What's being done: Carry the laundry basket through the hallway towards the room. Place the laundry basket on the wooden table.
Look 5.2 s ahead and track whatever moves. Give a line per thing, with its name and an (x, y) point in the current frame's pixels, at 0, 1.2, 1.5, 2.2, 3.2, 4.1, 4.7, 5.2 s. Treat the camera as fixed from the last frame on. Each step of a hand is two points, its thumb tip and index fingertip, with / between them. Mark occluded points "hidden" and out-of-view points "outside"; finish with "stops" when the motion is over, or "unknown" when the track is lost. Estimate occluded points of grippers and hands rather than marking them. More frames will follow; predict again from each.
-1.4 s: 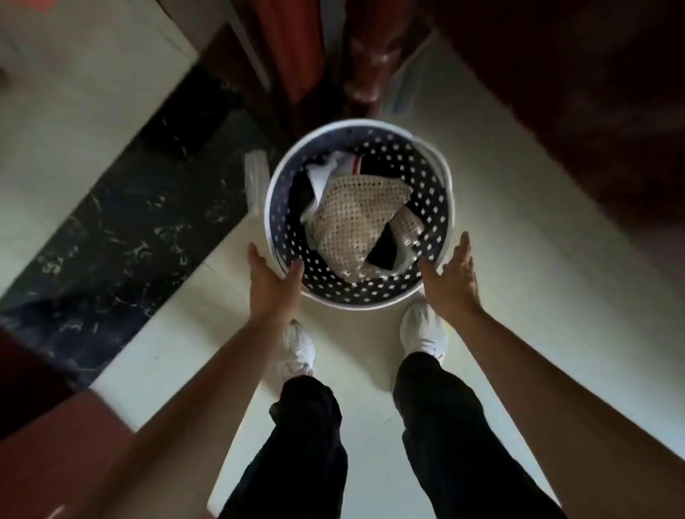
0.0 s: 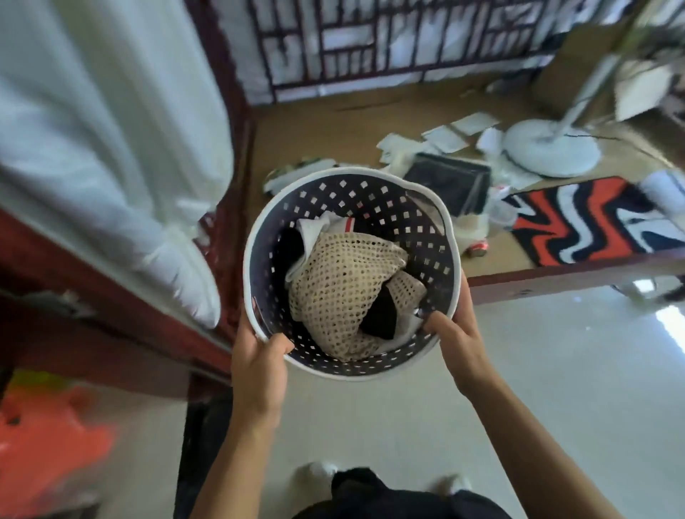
round perforated laundry basket with clothes: (352, 273) outside outside outside outside outside outside outside
left hand: (290, 343)/(281, 295) outside outside outside outside outside outside outside
right hand: (425, 326)/(437, 259) outside outside outside outside outside outside outside

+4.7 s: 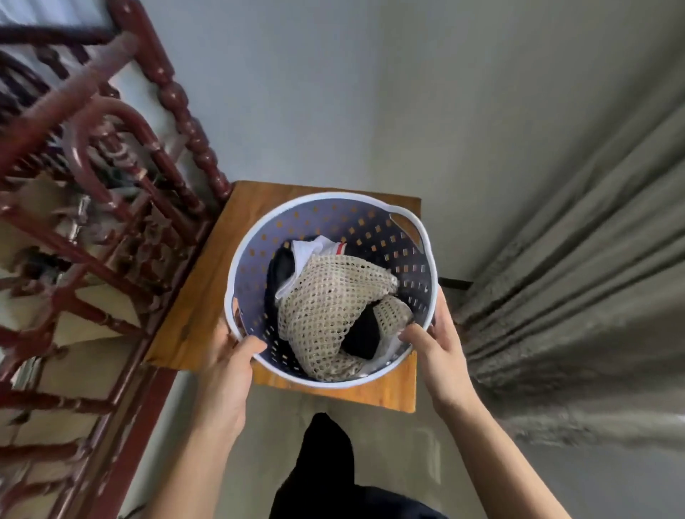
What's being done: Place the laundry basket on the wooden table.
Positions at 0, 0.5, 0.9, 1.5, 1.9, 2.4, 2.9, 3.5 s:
round perforated laundry basket with clothes: (332, 290) (323, 206) (333, 228) (322, 222) (287, 199) (252, 169) (247, 164) (245, 160)
left hand: (264, 344)/(258, 300) (275, 238)/(272, 210) (289, 253)/(281, 239) (290, 258)/(264, 240) (247, 230)/(222, 209) (213, 199)/(191, 181) (208, 193)/(187, 175) (239, 205)/(211, 191)
right hand: (406, 337)/(407, 276) (369, 241)/(378, 210) (373, 264)/(381, 237) (364, 235)/(382, 219) (326, 217)/(345, 203) (291, 184)/(306, 170) (278, 174)/(303, 160) (272, 179)/(297, 157)

